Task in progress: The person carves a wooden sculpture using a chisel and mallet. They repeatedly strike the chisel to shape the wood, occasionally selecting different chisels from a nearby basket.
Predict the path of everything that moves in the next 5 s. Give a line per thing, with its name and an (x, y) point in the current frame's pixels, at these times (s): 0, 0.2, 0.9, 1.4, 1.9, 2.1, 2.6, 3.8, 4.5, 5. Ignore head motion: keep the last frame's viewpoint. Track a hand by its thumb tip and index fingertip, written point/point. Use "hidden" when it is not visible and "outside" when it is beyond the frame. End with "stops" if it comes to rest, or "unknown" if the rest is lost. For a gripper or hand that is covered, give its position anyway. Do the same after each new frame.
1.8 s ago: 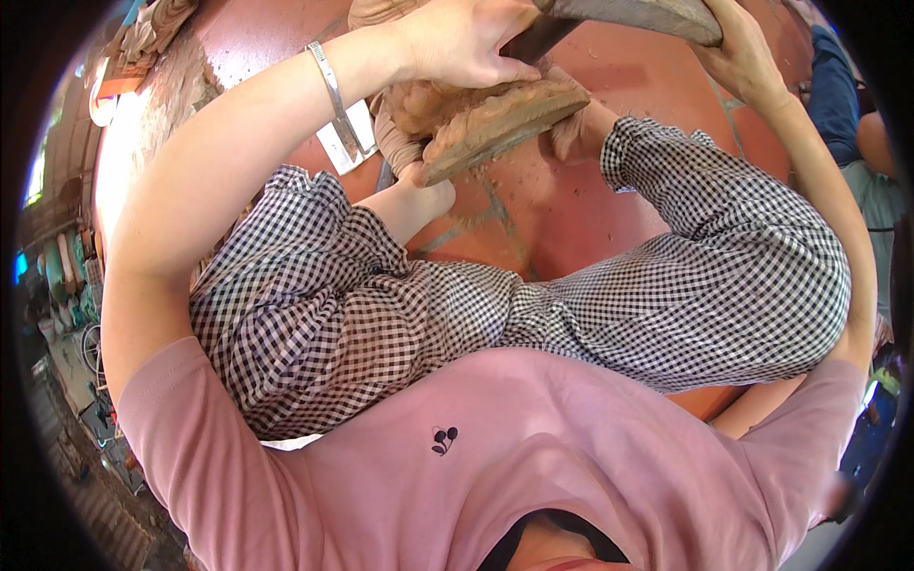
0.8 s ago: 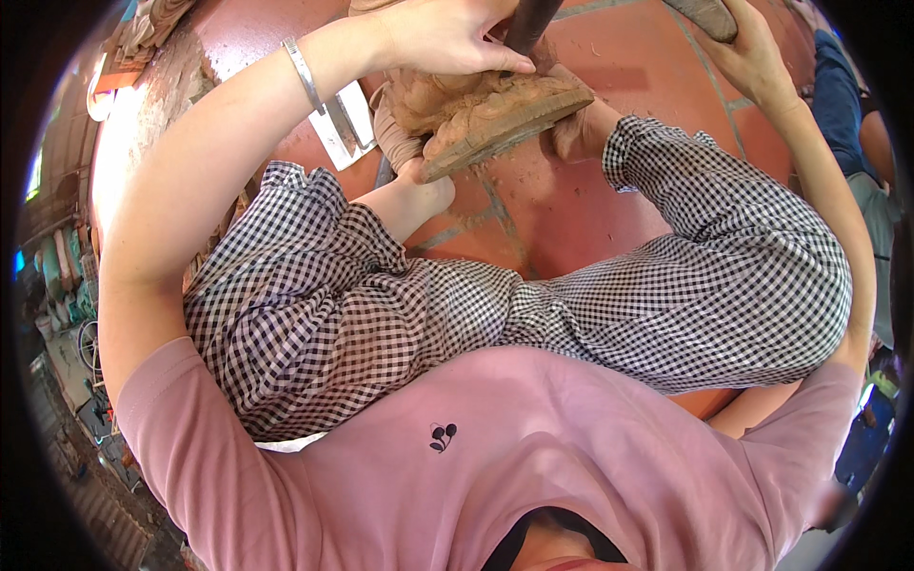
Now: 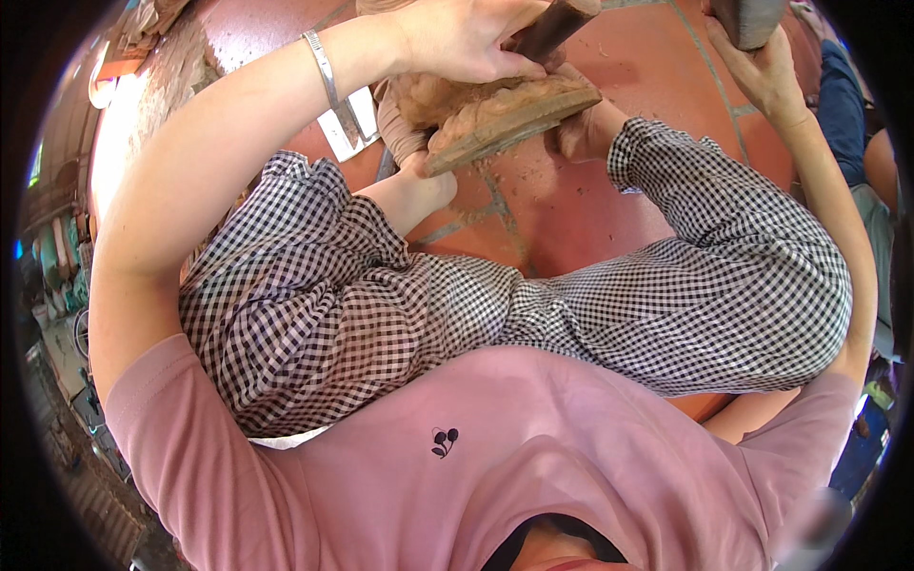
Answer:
dark-handled chisel: (546, 34) (542, 34) (440, 33) (453, 26) (455, 45) (456, 52) (458, 70) (492, 30) (506, 38) (490, 42)
flat wooden mallet bar: (745, 17) (704, 12) (710, 0) outside (606, 11) (600, 6) outside (690, 11) (723, 16) outside
left hand: (539, 77)/(524, 39) (535, 74)/(520, 33) (472, 74)/(462, 50) (487, 73)/(471, 38) (493, 92)/(496, 53) (491, 93)/(500, 58) (482, 93)/(472, 64) (511, 62)/(503, 29) (493, 79)/(495, 15) (490, 76)/(478, 50)
right hand: (709, 25)/outside (703, 23)/outside (706, 36)/(695, 0) (696, 28)/outside (692, 27)/outside (697, 31)/outside (679, 15)/outside (689, 13)/outside (690, 12)/outside (684, 11)/outside

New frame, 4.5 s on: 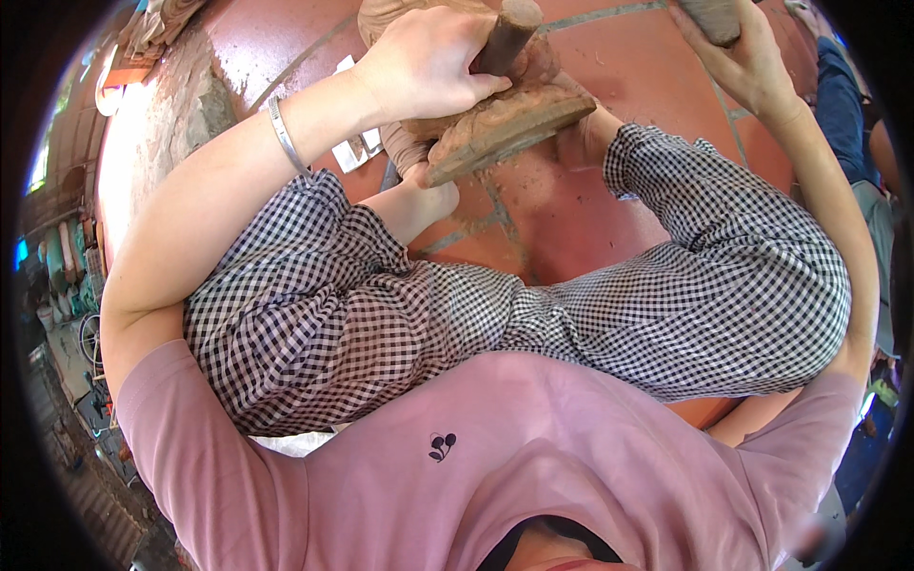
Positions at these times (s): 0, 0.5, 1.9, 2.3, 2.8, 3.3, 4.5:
dark-handled chisel: (500, 50) (485, 54) (461, 48) (475, 65) hidden hidden (439, 88)
flat wooden mallet bar: (710, 17) outside outside outside outside (665, 9) (697, 109)
left hand: (489, 91)/(489, 28) (486, 88)/(473, 63) (476, 86)/(479, 61) (477, 100)/(477, 70) (481, 100)/(493, 57) (483, 98)/(490, 69) (468, 108)/(459, 88)
right hand: (677, 16)/outside (671, 15)/outside (674, 22)/outside (668, 22)/outside (657, 25)/outside (648, 31)/outside (701, 152)/(697, 123)

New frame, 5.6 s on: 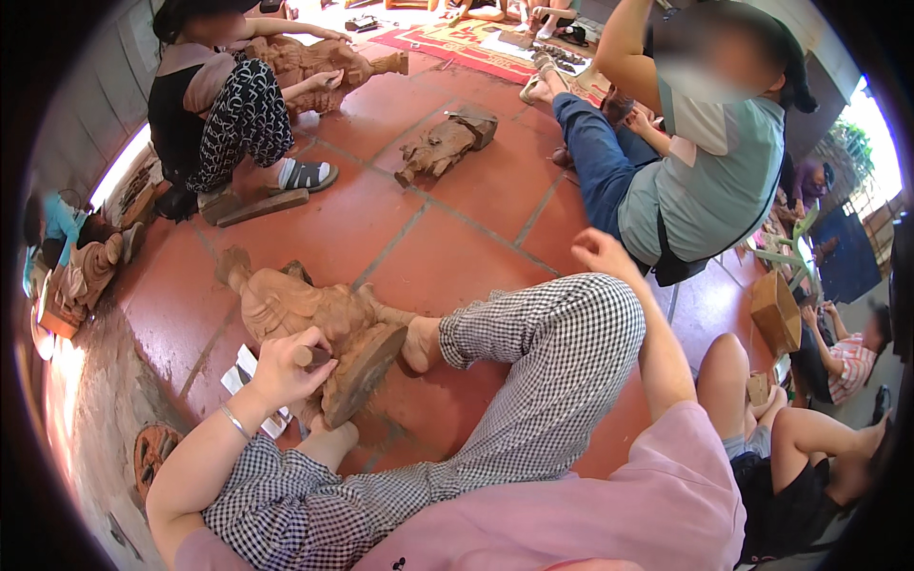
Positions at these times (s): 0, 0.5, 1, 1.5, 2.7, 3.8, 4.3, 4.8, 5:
dark-handled chisel: (313, 357) (321, 350) (326, 360) (315, 353) (260, 358) (258, 341) (226, 304) (317, 314) (320, 315)
flat wooden mallet bar: hidden hidden (490, 315) (462, 276) (456, 271) (456, 271) (456, 271) (443, 266) (441, 243)
left hand: (331, 364)/(322, 352) (337, 359)/(326, 347) (337, 374)/(327, 357) (337, 365)/(325, 356) (257, 332)/(262, 343) (255, 319)/(262, 332) (224, 286)/(245, 305) (332, 339)/(330, 324) (332, 342)/(329, 326)
right hand: (575, 251)/(577, 243) (481, 296)/(474, 281) (490, 329)/(505, 309) (421, 264)/(423, 247) (402, 371)/(383, 338) (406, 360)/(377, 336) (430, 323)/(417, 290) (475, 281)/(477, 256) (465, 266)/(473, 249)

